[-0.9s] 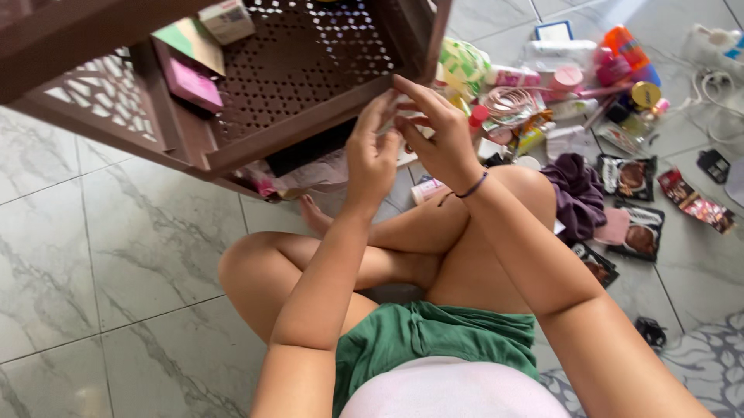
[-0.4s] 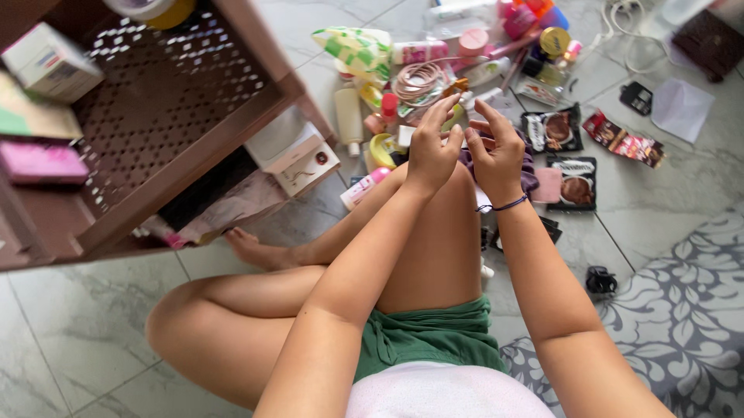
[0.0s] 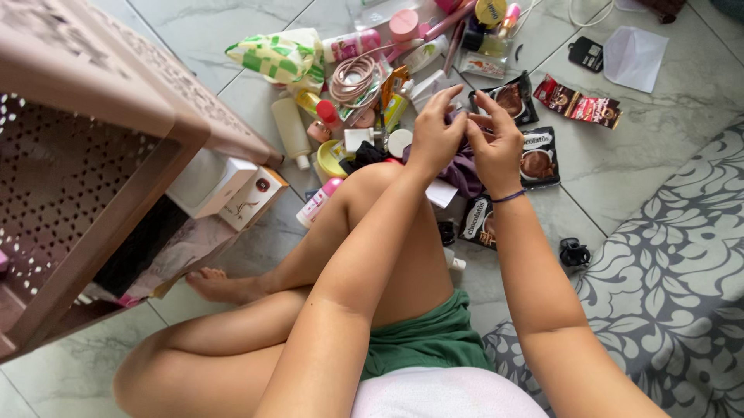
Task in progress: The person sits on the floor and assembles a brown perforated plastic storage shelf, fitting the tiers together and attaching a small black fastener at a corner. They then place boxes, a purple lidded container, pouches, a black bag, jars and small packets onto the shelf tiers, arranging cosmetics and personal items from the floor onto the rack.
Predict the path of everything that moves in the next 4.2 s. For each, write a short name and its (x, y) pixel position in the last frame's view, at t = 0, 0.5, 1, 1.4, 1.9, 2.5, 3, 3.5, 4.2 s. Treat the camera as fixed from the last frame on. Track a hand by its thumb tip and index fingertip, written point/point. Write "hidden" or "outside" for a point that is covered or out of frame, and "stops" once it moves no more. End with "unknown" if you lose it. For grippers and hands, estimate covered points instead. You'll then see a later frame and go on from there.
black BCS PSS keychain tag: (586, 53) (586, 53) (586, 53) (586, 53) (580, 68) (549, 86) (456, 105) (300, 153) (73, 157)
small dark hair clip: hidden hidden hidden (476, 111) (449, 122) (445, 124) (426, 113) hidden hidden
left hand: (458, 115)/(456, 86) (447, 149)/(451, 113) (434, 148)/(436, 138) (465, 122)/(452, 105) (453, 119)/(452, 122) (446, 119)/(446, 121) (423, 117)/(428, 115) (322, 145)/(317, 130) (126, 155)/(100, 139)
right hand: (472, 124)/(483, 95) (478, 152)/(491, 127) (505, 112)/(509, 82) (479, 119)/(484, 98) (567, 91)/(575, 63) (539, 98)/(552, 99) (466, 115)/(459, 98) (340, 137)/(334, 127) (130, 133)/(123, 114)

